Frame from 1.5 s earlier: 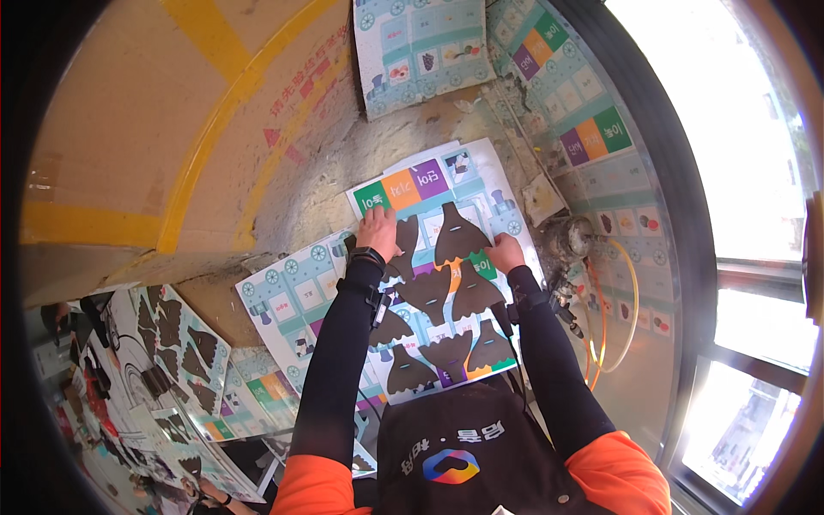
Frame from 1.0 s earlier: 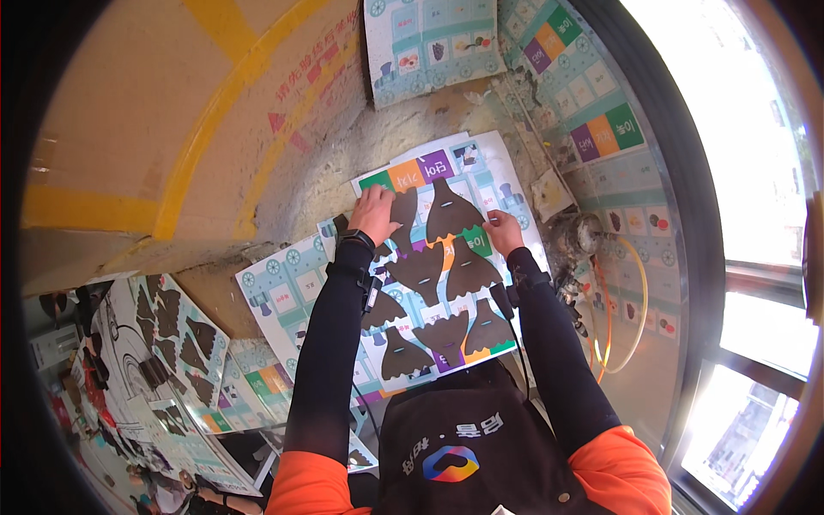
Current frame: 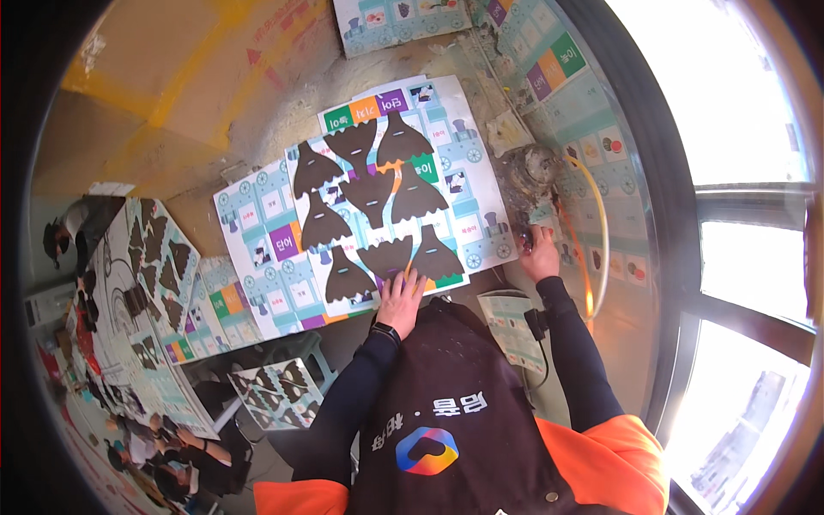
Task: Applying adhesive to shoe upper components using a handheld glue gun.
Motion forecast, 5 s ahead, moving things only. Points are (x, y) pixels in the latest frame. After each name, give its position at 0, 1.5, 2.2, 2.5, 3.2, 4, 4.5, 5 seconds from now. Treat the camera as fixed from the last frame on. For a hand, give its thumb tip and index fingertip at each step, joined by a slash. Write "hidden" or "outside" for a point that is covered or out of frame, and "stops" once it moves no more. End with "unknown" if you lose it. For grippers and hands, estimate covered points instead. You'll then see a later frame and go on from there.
black glue spray gun with hoses: (527, 237) (465, 259) (439, 262) (426, 270) (432, 270) (374, 263) (382, 268) (369, 242)
left hand: (412, 301)/(422, 278) (413, 303)/(425, 275) (394, 305)/(402, 281) (381, 307)/(398, 283) (381, 307)/(398, 282) (351, 317)/(353, 291) (350, 315)/(353, 291) (335, 284)/(333, 258)
right hand: (528, 252)/(531, 233) (464, 274)/(464, 273) (440, 287)/(436, 276) (424, 291)/(424, 280) (430, 285)/(430, 278) (371, 278)/(376, 270) (377, 286)/(382, 278) (361, 266)/(363, 260)

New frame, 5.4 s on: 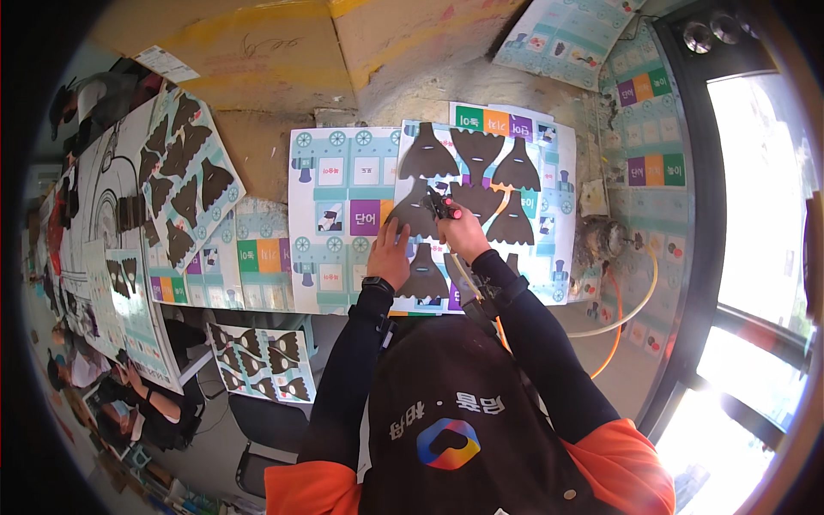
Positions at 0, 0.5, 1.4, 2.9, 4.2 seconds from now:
black glue spray gun with hoses: (443, 206) (438, 213) (506, 217) (542, 242) (548, 237)
left hand: (402, 255)/(407, 226) (400, 258)/(406, 226) (451, 256)/(460, 230) (467, 260)/(479, 238) (489, 266)/(506, 246)
right hand: (441, 224)/(441, 219) (438, 227)/(439, 227) (504, 239)/(500, 234) (537, 261)/(536, 255) (547, 252)/(543, 251)

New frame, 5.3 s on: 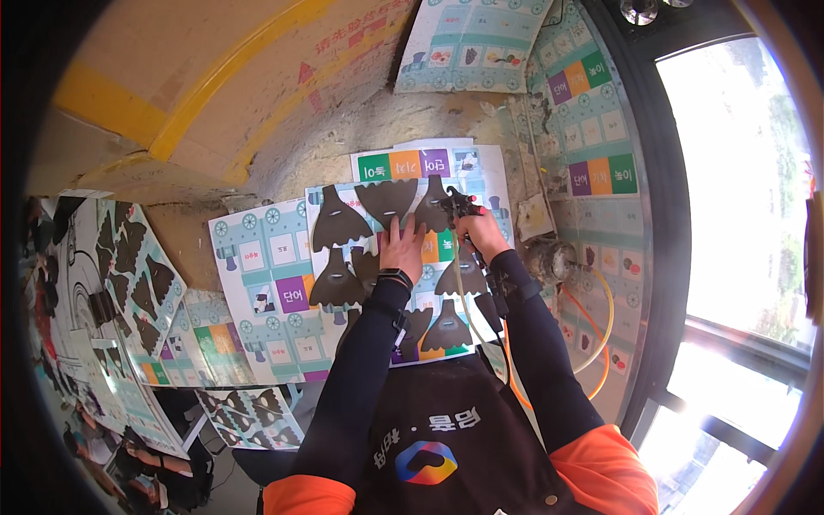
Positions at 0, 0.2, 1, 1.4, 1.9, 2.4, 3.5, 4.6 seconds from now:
black glue spray gun with hoses: (461, 205) (471, 202) (415, 205) (420, 212) (410, 207) (354, 202) (483, 262) (522, 320)
right hand: (460, 225)/(457, 228) (469, 223)/(466, 228) (415, 221)/(416, 230) (424, 228)/(421, 234) (408, 229)/(405, 226) (361, 219)/(364, 227) (484, 291)/(482, 271) (467, 282)/(475, 267)

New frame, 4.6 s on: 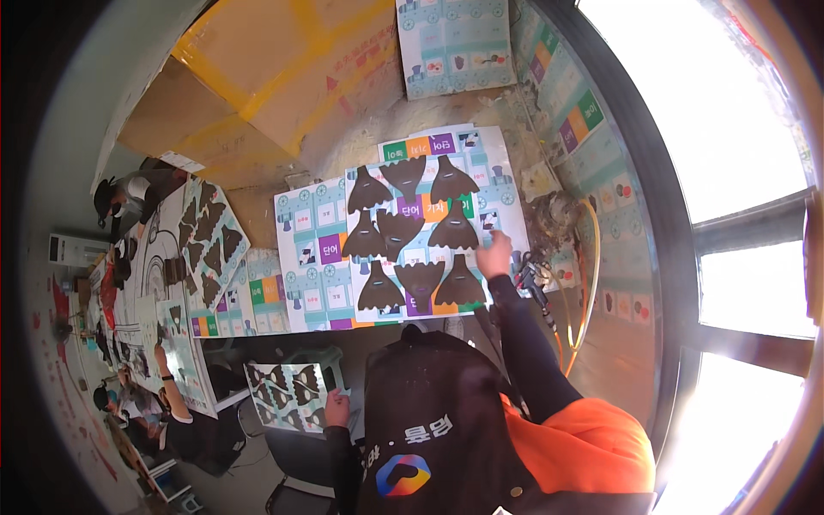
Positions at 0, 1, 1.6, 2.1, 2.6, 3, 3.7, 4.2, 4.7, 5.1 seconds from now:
printed sheet with coloured word blocks carrying brown shoe pieces: (415, 236) (402, 250) (213, 326) (138, 283) (141, 260) (138, 263) (125, 257) stops
teal train-print sheet carrying brown shoe pieces: (211, 242) (211, 242) (211, 242) (211, 242) (211, 242) (211, 242) (225, 239) (220, 243) (277, 284) (391, 265)
brown scalloped shoe upper piece: (210, 290) (210, 290) (210, 290) (210, 290) hidden hidden (243, 293) (236, 298) (297, 348) (373, 336)
left hand: (344, 395)/(338, 387) (347, 428)/(350, 428) (344, 447)/(347, 443) (361, 474)/(358, 472) (323, 459)/(320, 456) (310, 461)/(309, 457) (312, 473)/(314, 472) (316, 476)/(319, 475) (334, 474)/(337, 474) (341, 441)/(343, 441)
right hand: (483, 250)/(490, 238) (506, 303)/(509, 291) (336, 310)/(334, 296) (192, 268)/(190, 265) (185, 258)/(185, 251) (179, 269)/(178, 264) (279, 241)/(286, 236) (277, 248)/(275, 243) (360, 309)/(361, 297) (480, 329)/(478, 319)

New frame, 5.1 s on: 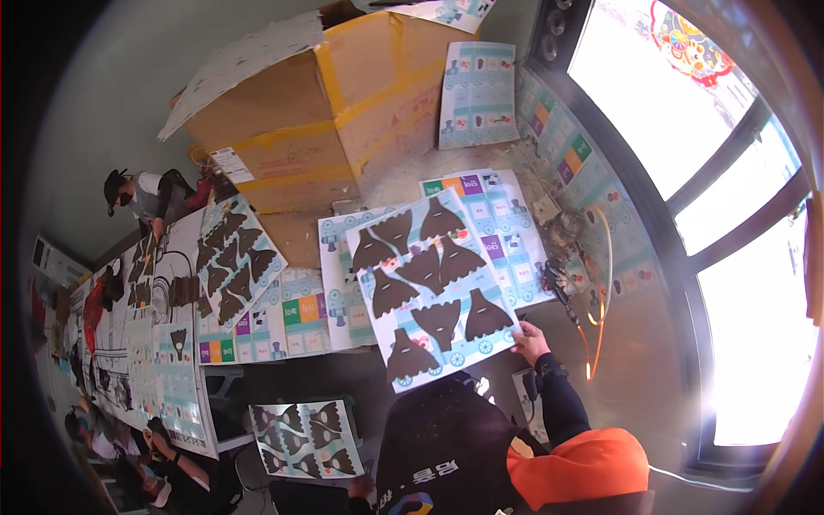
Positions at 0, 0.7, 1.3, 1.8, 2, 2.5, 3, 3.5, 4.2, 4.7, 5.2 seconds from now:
black glue spray gun with hoses: (555, 279) (551, 273) (548, 265) (521, 262) (517, 263) (526, 267) (494, 267) (477, 274) (484, 267) (492, 271) (456, 284)
teal train-print sheet carrying brown shoe pieces: (431, 283) (457, 248) stops
brown scalloped shoe upper piece: (409, 357) (420, 319) (420, 319) (420, 319) (420, 319) (420, 319) (420, 319) (420, 319) (420, 319) (408, 331) (437, 306)
left hand: (370, 476)/(372, 477) (426, 368)/(423, 358) (476, 313)/(489, 297) (474, 310)/(489, 297) (473, 310)/(489, 297) (473, 310)/(489, 296) (449, 314)/(462, 298) (448, 320)/(465, 308) (420, 315)/(415, 301) (401, 342)/(392, 343) (425, 333)/(427, 318)
right hand: (512, 333)/(509, 324) (539, 310)/(544, 298) (548, 295)/(547, 285) (523, 290)/(520, 290) (519, 292)/(517, 292) (527, 296)/(525, 294) (497, 302)/(495, 298) (483, 304)/(481, 300) (490, 302)/(484, 298) (498, 304)/(489, 298) (464, 315)/(462, 310)

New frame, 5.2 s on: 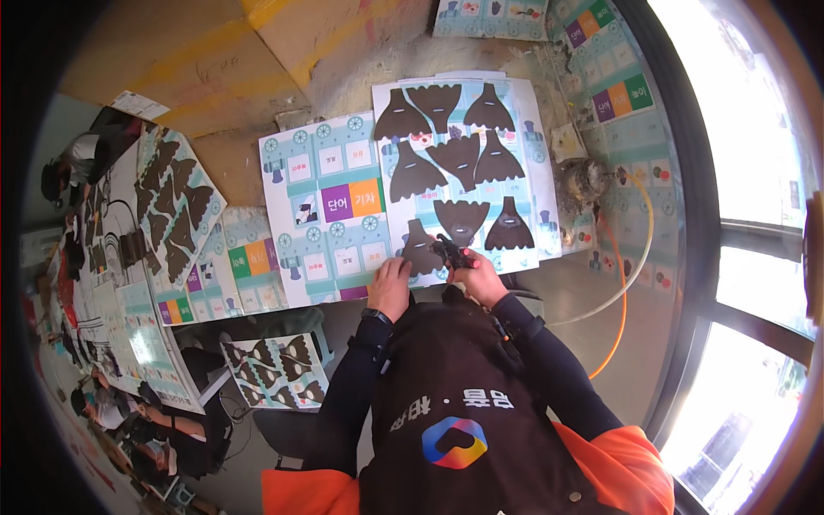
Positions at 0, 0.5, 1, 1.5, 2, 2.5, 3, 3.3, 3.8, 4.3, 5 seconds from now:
black glue spray gun with hoses: (452, 252) (442, 253) (453, 249) (530, 196) (519, 154) (523, 162) (520, 160) (488, 168) (489, 173) (482, 167) (436, 170)
right hand: (454, 274)/(451, 264) (442, 268)/(442, 262) (455, 269)/(453, 261) (527, 217)/(523, 206) (520, 171)/(516, 168) (526, 181)/(522, 176) (521, 177)/(511, 169) (493, 188)/(489, 182) (496, 197)/(493, 190) (485, 187)/(476, 181) (439, 189)/(435, 187)

